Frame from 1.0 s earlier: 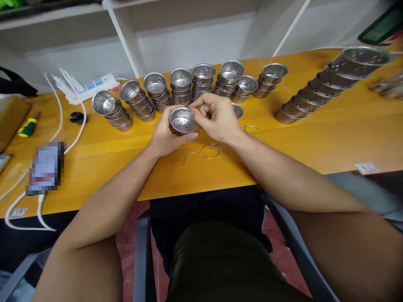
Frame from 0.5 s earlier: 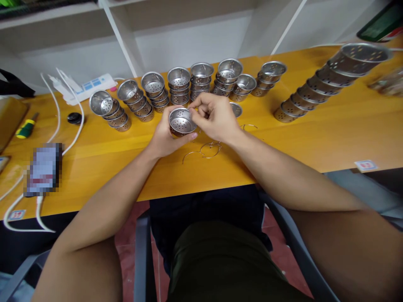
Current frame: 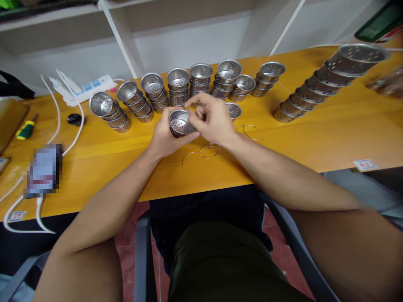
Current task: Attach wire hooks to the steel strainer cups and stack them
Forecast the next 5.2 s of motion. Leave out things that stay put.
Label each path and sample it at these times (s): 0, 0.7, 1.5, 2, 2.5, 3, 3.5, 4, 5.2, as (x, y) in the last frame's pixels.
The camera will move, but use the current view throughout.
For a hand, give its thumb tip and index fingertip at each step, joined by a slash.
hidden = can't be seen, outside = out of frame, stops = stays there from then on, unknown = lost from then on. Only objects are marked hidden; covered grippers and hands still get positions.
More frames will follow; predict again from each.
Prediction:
perforated steel strainer cup: (180, 123) (176, 124) (177, 124) (177, 124) (174, 120) (173, 120) (273, 20) (248, 71) (249, 74)
perforated steel strainer cup: hidden hidden hidden hidden hidden (216, 114) (216, 114) (216, 114) (183, 120)
thin curved wire hook: (187, 112) (187, 122) (182, 125) (183, 126) (178, 123) hidden hidden hidden hidden
left hand: (198, 139)/(181, 110) (190, 134)/(182, 116) (194, 139)/(181, 115) (194, 139)/(180, 114) (188, 135)/(175, 109) (186, 133)/(173, 109) (189, 135)/(176, 106) (185, 133)/(179, 110) (190, 140)/(178, 106)
right hand: (181, 115)/(184, 111) (186, 131)/(188, 124) (180, 135)/(186, 125) (179, 136)/(186, 128) (179, 135)/(176, 128) (177, 133)/(176, 128) (258, 51)/outside (249, 83)/(248, 64) (179, 136)/(174, 114)

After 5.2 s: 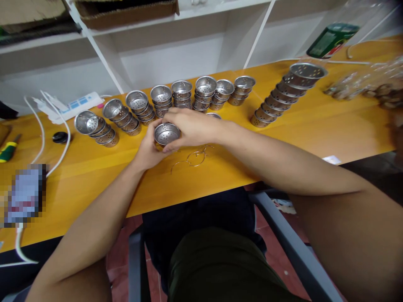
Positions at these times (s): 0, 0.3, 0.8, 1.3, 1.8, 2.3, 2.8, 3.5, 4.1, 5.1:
thin curved wire hook: hidden (195, 160) (192, 159) (185, 99) (171, 121) (170, 121) (170, 129) (171, 140) (172, 141) hidden
left hand: (178, 151)/(164, 120) (173, 143)/(157, 118) (175, 144)/(156, 116) (175, 144)/(161, 121) (175, 146)/(162, 123) (177, 146)/(162, 122) (175, 144)/(164, 125) (181, 150)/(166, 123) (182, 152)/(168, 125) (176, 150)/(163, 122)
right hand: (167, 148)/(160, 128) (206, 157)/(205, 160) (204, 163)/(201, 168) (179, 102)/(184, 103) (171, 125)/(169, 124) (173, 126)/(169, 124) (166, 132)/(166, 131) (169, 151)/(174, 139) (170, 153)/(175, 143) (164, 150)/(157, 127)

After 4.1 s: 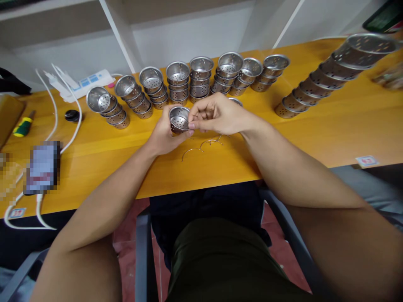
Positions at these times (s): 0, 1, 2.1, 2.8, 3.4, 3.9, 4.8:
perforated steel strainer cup: (179, 119) (179, 116) (255, 57) stops
perforated steel strainer cup: (236, 103) (236, 103) (236, 103) (177, 116) (178, 116) (175, 115) (179, 121)
thin curved wire hook: hidden hidden hidden hidden (208, 120) (209, 100) (205, 112)
left hand: (194, 138)/(182, 108) (189, 136)/(176, 104) (187, 130)/(179, 103) (189, 132)/(170, 97) (192, 132)/(171, 98) (191, 130)/(174, 103) (195, 138)/(184, 107)
right hand: (184, 136)/(189, 127) (176, 134)/(171, 109) (258, 56)/(265, 33) (194, 122)/(191, 111) (215, 130)/(213, 128) (198, 98)/(196, 100) (189, 103)/(186, 106)

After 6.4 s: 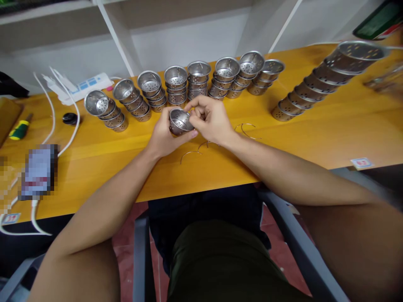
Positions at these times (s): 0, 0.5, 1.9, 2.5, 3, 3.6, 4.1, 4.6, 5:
perforated steel strainer cup: (181, 122) (179, 123) (174, 117) (193, 67) (177, 70) stops
stack of steel strainer cups: (322, 81) (322, 81) (322, 81) (322, 81) (322, 81) (322, 81) (312, 86) (244, 87) (194, 110)
thin curved wire hook: (187, 116) (184, 121) (177, 118) hidden hidden hidden hidden hidden hidden
left hand: (196, 137)/(181, 111) (194, 140)/(182, 114) (189, 134)/(172, 104) (191, 135)/(174, 104) (185, 132)/(177, 110) (183, 132)/(178, 114) (183, 132)/(179, 116) (195, 144)/(181, 107) (192, 137)/(184, 108)
right hand: (182, 117)/(183, 114) (186, 127)/(189, 120) (179, 133)/(175, 120) (182, 93)/(187, 55) (172, 92)/(175, 67) (295, 48)/(301, 9) (312, 76)/(322, 54) (245, 67)/(255, 44) (182, 107)/(187, 79)

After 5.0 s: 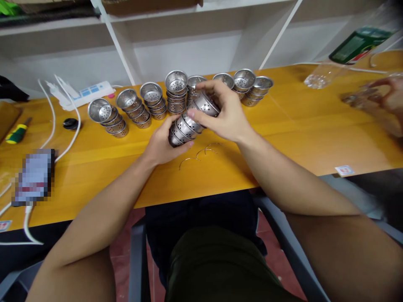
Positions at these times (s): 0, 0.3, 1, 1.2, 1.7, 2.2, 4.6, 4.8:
stack of steel strainer cups: (194, 119) (195, 121) (173, 119) (175, 120) (194, 132) (273, 111) (275, 115) (275, 115)
perforated steel strainer cup: hidden hidden hidden hidden hidden (169, 124) (239, 117) (239, 117)
perforated steel strainer cup: hidden hidden hidden hidden hidden (166, 133) (176, 126) (176, 126)
left hand: (192, 144)/(184, 117) (191, 146)/(185, 120) (187, 135)/(170, 114) (187, 135)/(174, 115) (196, 152)/(187, 130) (183, 138)/(168, 114) (185, 142)/(169, 109) (185, 142)/(169, 109)
right hand: (183, 116)/(188, 92) (186, 131)/(188, 101) (198, 134)/(202, 104) (199, 122)/(204, 90) (183, 149)/(179, 120) (250, 117)/(267, 111) (239, 137)/(239, 140) (239, 136)/(242, 139)

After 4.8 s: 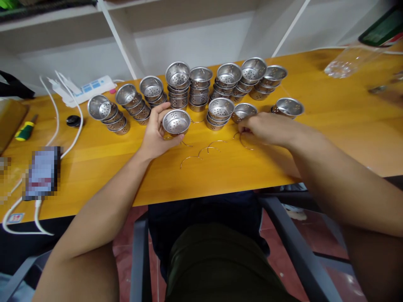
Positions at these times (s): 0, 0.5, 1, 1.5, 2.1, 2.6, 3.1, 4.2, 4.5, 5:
perforated steel strainer cup: (176, 123) (174, 125) (176, 126) (173, 127) (175, 129) (173, 130) (179, 131) stops
thin curved wire hook: (242, 139) (232, 144) (232, 144) (227, 134) (199, 106) (190, 111) (192, 115) (192, 123) (189, 127) (188, 136)
left hand: (186, 140)/(170, 105) (185, 140)/(171, 107) (186, 142)/(172, 107) (188, 146)/(172, 107) (187, 147)/(176, 111) (188, 148)/(183, 110) (192, 151)/(180, 112) (195, 148)/(183, 119) (198, 146)/(183, 122) (193, 151)/(183, 120)
right hand: (244, 133)/(248, 136) (243, 139)/(243, 141) (240, 143)/(243, 142) (236, 136)/(229, 135) (191, 105)/(201, 104) (187, 115)/(193, 118) (186, 120)/(191, 117) (187, 127)/(185, 120) (184, 129)/(184, 124) (186, 144)/(191, 136)

